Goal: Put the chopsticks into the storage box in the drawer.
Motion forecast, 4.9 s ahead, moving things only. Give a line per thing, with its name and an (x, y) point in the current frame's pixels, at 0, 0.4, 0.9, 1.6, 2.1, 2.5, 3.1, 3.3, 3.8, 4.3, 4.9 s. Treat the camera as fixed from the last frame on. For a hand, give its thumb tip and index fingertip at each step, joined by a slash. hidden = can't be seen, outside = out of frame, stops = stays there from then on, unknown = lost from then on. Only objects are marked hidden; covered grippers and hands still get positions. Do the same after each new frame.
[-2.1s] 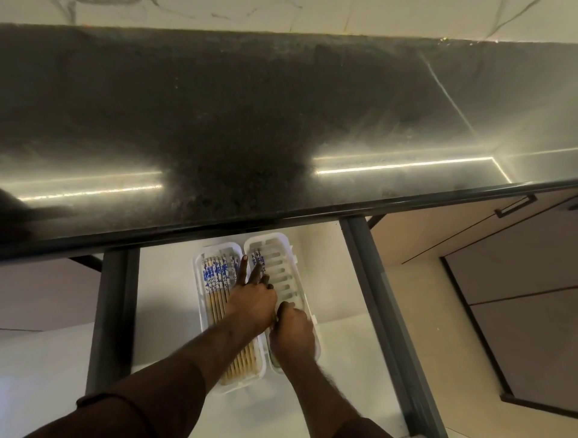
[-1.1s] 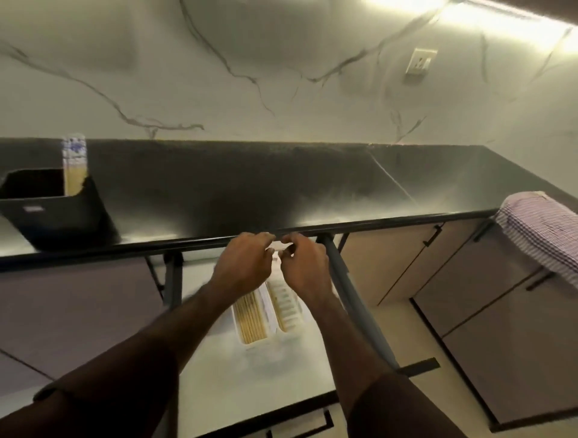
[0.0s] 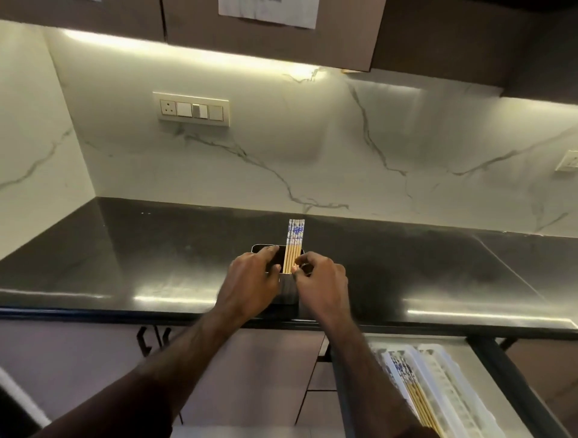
bunch of wooden chopsticks with blue-patterned tops: (290, 253) (290, 253) (290, 253) (283, 247) (282, 206) (271, 195) (293, 282) (358, 320) outside outside (517, 384)
left hand: (279, 266)/(279, 242) (277, 247)/(277, 232) (286, 239)/(282, 224) (290, 231)/(289, 223) (289, 180)/(288, 173) (278, 159)/(279, 151) (297, 232)/(302, 220) (361, 266)/(364, 252) outside outside (514, 351)/(513, 347)
right hand: (293, 268)/(296, 256) (289, 245)/(292, 238) (291, 240)/(292, 235) (285, 241)/(285, 239) (275, 230)/(275, 230) (267, 226)/(264, 225) (287, 321)/(284, 321) (350, 365)/(344, 362) outside outside (524, 414)/(521, 420)

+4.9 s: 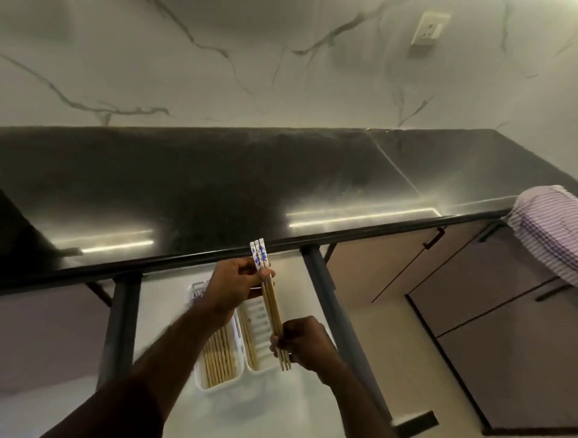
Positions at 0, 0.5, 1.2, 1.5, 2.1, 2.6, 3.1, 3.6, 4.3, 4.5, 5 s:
bunch of wooden chopsticks with blue-patterned tops: (272, 304) (262, 311) (251, 325) (250, 327) (251, 328) (250, 330) (255, 315) stops
left hand: (265, 271)/(269, 266) (261, 291)/(261, 280) (257, 312)/(259, 301) (261, 321)/(260, 314) (259, 318)/(259, 314) (256, 322)/(254, 315) (251, 317)/(256, 305) (244, 335)/(256, 302) outside outside outside
right hand: (271, 335)/(272, 340) (261, 336)/(263, 341) (260, 334)/(265, 333) (259, 332)/(263, 333) (251, 337)/(259, 323) (251, 336)/(259, 324) (260, 321)/(269, 315) (244, 337)/(263, 310) outside outside outside

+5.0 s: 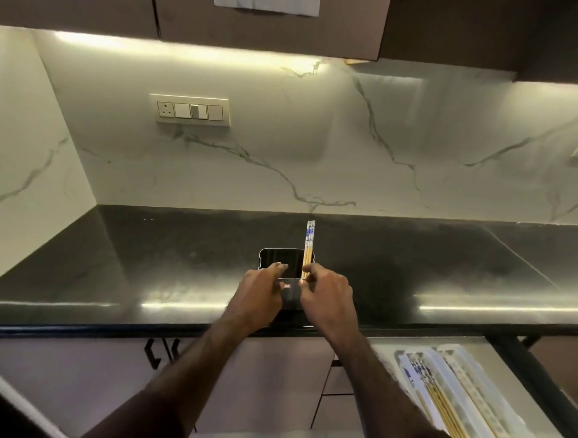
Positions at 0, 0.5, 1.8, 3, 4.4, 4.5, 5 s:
bunch of wooden chopsticks with blue-patterned tops: (308, 256) (307, 251) (286, 207) (474, 338) (504, 406) (499, 406) (483, 407)
left hand: (280, 285)/(286, 260) (303, 234)/(306, 225) (293, 175)/(291, 168) (497, 293)/(489, 274) (501, 382)/(495, 382) (494, 381)/(490, 384) (484, 394)/(471, 382)
right hand: (300, 279)/(302, 262) (303, 252)/(301, 253) (282, 229)/(283, 231) (481, 401)/(470, 399) (515, 427)/(523, 428) (505, 423)/(515, 424) (501, 421)/(501, 421)

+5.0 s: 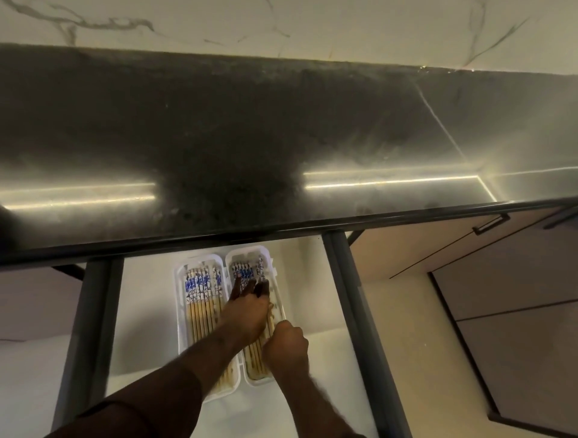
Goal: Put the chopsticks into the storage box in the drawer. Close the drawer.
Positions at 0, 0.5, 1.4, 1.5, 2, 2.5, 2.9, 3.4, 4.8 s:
kitchen drawer with black handle: (230, 352) (230, 352) (230, 352) (230, 352) (230, 352) (230, 352) (237, 369) (240, 369) (228, 252)
left hand: (268, 304)/(266, 288) (270, 311)/(269, 281) (267, 311)/(268, 279) (268, 313)/(268, 280) (260, 348)/(248, 302) outside outside outside (130, 326)/(76, 294)
right hand: (269, 336)/(276, 331) (262, 334)/(271, 324) (262, 344)/(266, 333) (261, 344)/(267, 328) (255, 374)/(271, 345) outside outside outside (236, 295)/(239, 284)

